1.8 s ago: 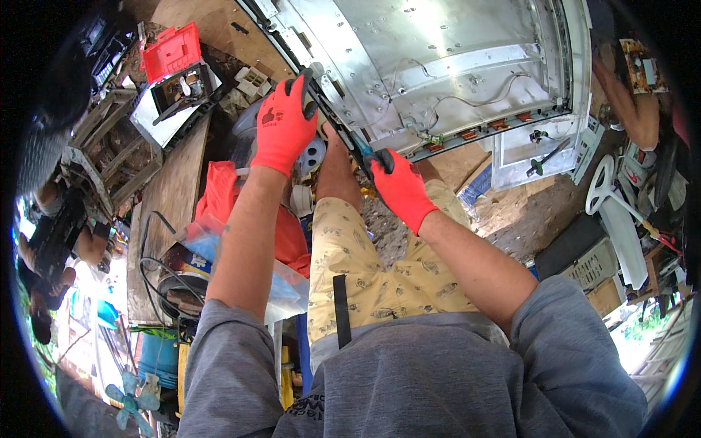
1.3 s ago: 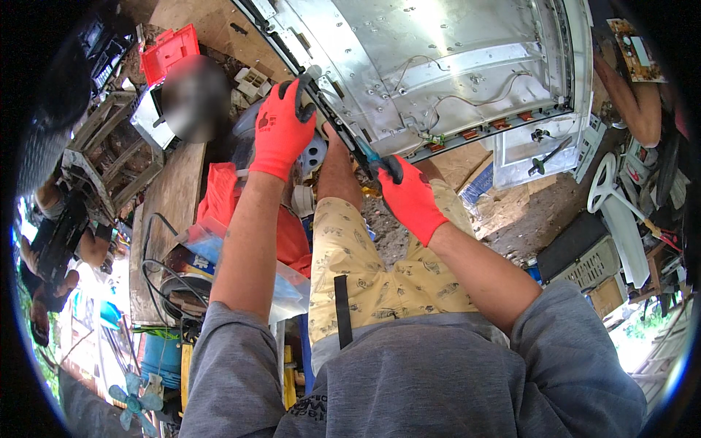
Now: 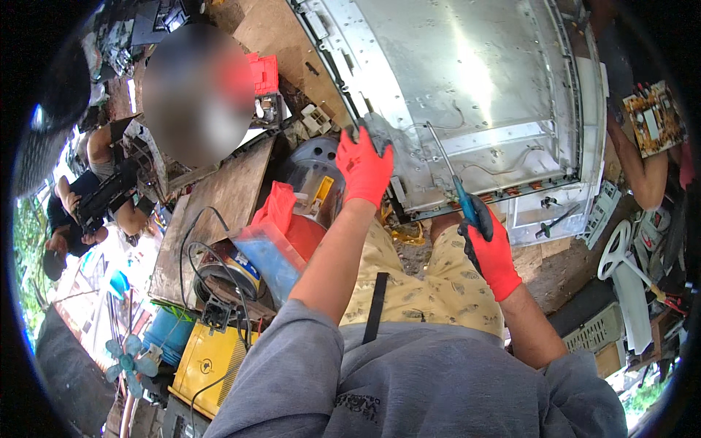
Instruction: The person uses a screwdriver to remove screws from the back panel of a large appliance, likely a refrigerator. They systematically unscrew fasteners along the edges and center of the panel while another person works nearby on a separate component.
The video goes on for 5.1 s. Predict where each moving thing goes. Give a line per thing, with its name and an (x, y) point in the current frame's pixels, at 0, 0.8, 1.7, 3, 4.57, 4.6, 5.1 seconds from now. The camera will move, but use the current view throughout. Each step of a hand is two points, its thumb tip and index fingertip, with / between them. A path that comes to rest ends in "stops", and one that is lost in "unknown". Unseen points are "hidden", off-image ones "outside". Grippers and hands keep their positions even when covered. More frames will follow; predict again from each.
blue-handled screwdriver: (458, 184) (391, 150) (361, 110) (340, 91) stops
left hand: (386, 146)/(359, 126) (394, 152)/(382, 128) (365, 95)/(356, 91) (363, 93)/(362, 88) (354, 104)/(349, 80) (353, 105)/(348, 81) (350, 98)/(346, 79)
right hand: (467, 227)/(468, 200) (397, 182)/(404, 164) (370, 125)/(373, 127) (349, 110)/(357, 106) (329, 114)/(336, 97) (330, 118)/(334, 100) (337, 112)/(326, 96)

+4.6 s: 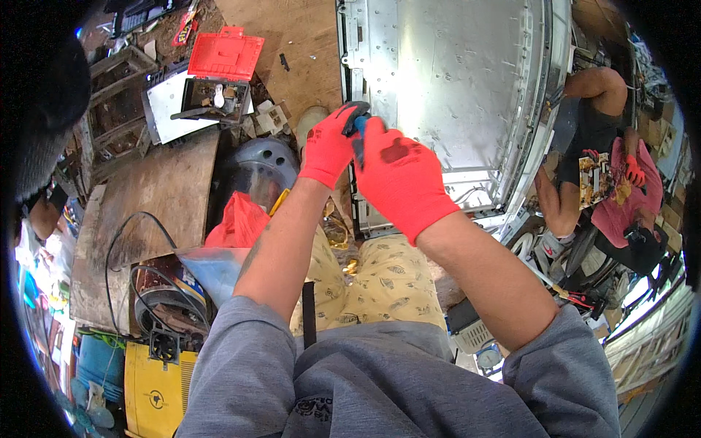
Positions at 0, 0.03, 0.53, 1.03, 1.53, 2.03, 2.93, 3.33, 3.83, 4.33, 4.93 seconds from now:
blue-handled screwdriver: (360, 123) (362, 122) (362, 118) (363, 124) (366, 129) (370, 129) (361, 131) (365, 137) (378, 144) (383, 131) (423, 176)
left hand: (360, 131)/(363, 105) (358, 131)/(361, 106) (358, 124)/(359, 103) (363, 129)/(368, 104) (370, 125)/(377, 102) (369, 133)/(373, 111) (348, 126)/(350, 109) (360, 135)/(359, 111) (349, 132)/(327, 109) (345, 132)/(324, 110) (363, 131)/(359, 103)
right hand: (365, 152)/(376, 136) (362, 155)/(371, 138) (372, 151)/(365, 130) (377, 153)/(360, 135) (375, 157)/(363, 136) (381, 161)/(365, 135) (374, 162)/(374, 130) (372, 183)/(376, 149) (385, 194)/(391, 160) (392, 166)/(401, 133) (440, 220)/(451, 190)

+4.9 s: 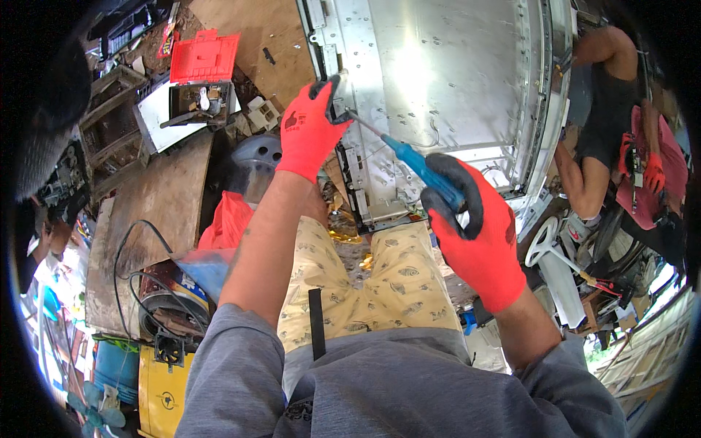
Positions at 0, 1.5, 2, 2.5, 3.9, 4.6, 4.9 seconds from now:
blue-handled screwdriver: (401, 150) (436, 178) (384, 126) (365, 125) (419, 197) (426, 245) (399, 244)
cream ribbed plastic part: (263, 114) (263, 114) (263, 114) (256, 110) (173, 32) (245, 80) hidden
left hand: (345, 113)/(335, 82) (358, 139)/(345, 134) (229, 115)/(229, 111) (275, 128)/(274, 107) (141, 45)/(175, 19) (370, 28)/(336, 54) unknown
right hand: (429, 203)/(439, 163) (453, 234)/(445, 206) (410, 180)/(405, 154) (405, 171)/(398, 149) (435, 246)/(430, 220) (431, 260)/(428, 247) (410, 268)/(407, 249)

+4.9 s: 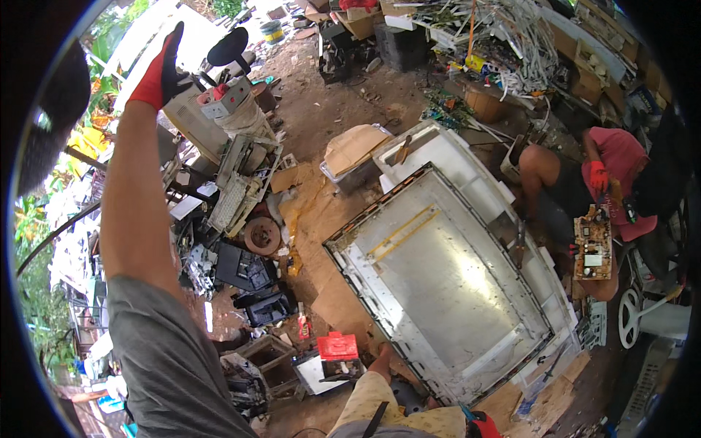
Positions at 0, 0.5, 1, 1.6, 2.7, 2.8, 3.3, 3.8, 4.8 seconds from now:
blue-handled screwdriver: (466, 412) (437, 379) (412, 351) (388, 325) (378, 318) (382, 320) (376, 316) (382, 311) (381, 318)
left hand: (189, 41)/(197, 39) (350, 363)/(351, 359) (391, 336)/(377, 327) (389, 316)/(386, 315) (387, 312)/(388, 311) (388, 312)/(388, 311) (388, 319)/(387, 316) (384, 337)/(382, 333) (390, 313)/(388, 311)
right hand: (474, 420)/(473, 413) (448, 395)/(448, 387) (421, 368)/(424, 355) (393, 341)/(401, 328) (381, 322)/(382, 327) (385, 323)/(387, 328) (382, 316)/(383, 324) (387, 313)/(398, 318) (385, 327)/(391, 324)

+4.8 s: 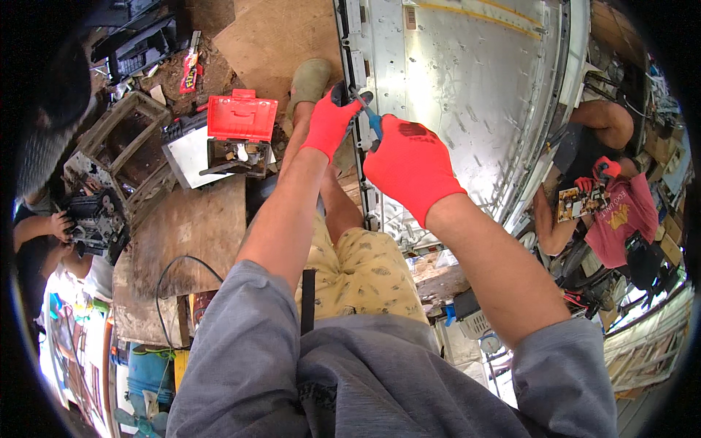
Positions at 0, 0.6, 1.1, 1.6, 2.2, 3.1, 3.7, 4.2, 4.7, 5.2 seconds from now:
blue-handled screwdriver: (372, 118) (375, 106) (380, 117) (372, 107) (383, 115) (389, 112) (377, 117) (377, 122) (381, 123) (381, 128)
left hand: (366, 100)/(356, 90) (375, 115)/(377, 90) (382, 125)/(380, 98) (369, 92)/(358, 86) (389, 121)/(386, 95) (384, 118)/(385, 95) (386, 122)/(385, 96) (381, 126)/(382, 97) (387, 129)/(389, 101) (389, 133)/(391, 101)
right hand: (378, 145)/(388, 142) (371, 127)/(374, 125) (377, 121)/(376, 130) (378, 116)/(380, 125) (381, 131)/(384, 129) (401, 136)/(404, 124) (394, 146)/(392, 123) (383, 160)/(372, 139) (384, 160)/(375, 136) (389, 159)/(374, 136)

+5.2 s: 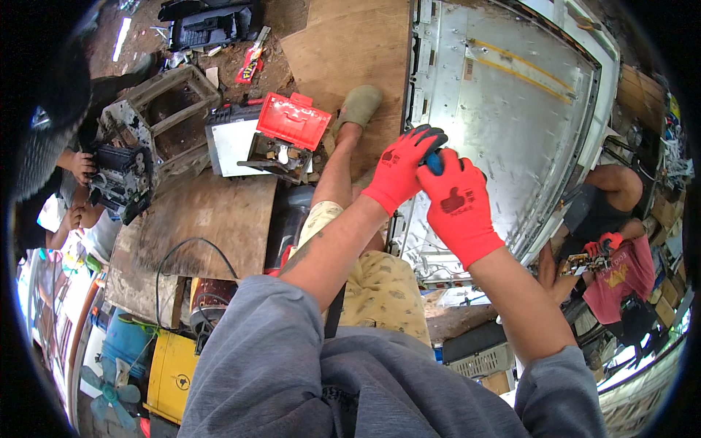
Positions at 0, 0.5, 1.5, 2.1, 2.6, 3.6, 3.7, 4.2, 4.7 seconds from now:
blue-handled screwdriver: (432, 160) (430, 133) (435, 171) (439, 163) (434, 165) (434, 161) (436, 158) (435, 157) (439, 152)
left hand: (435, 166)/(443, 139) (298, 222)/(307, 220) (428, 166)/(439, 146) (441, 162)/(446, 142) (435, 168)/(445, 142) (422, 158)/(431, 141) (423, 156)/(429, 139) (421, 152)/(429, 134) (412, 143)/(403, 107)
right hand: (435, 187)/(427, 164) (432, 175)/(432, 145) (439, 210)/(431, 184) (442, 198)/(435, 177) (438, 203)/(438, 167) (439, 195)/(457, 165) (441, 197)/(457, 165) (443, 197)/(450, 167) (437, 195)/(451, 163)

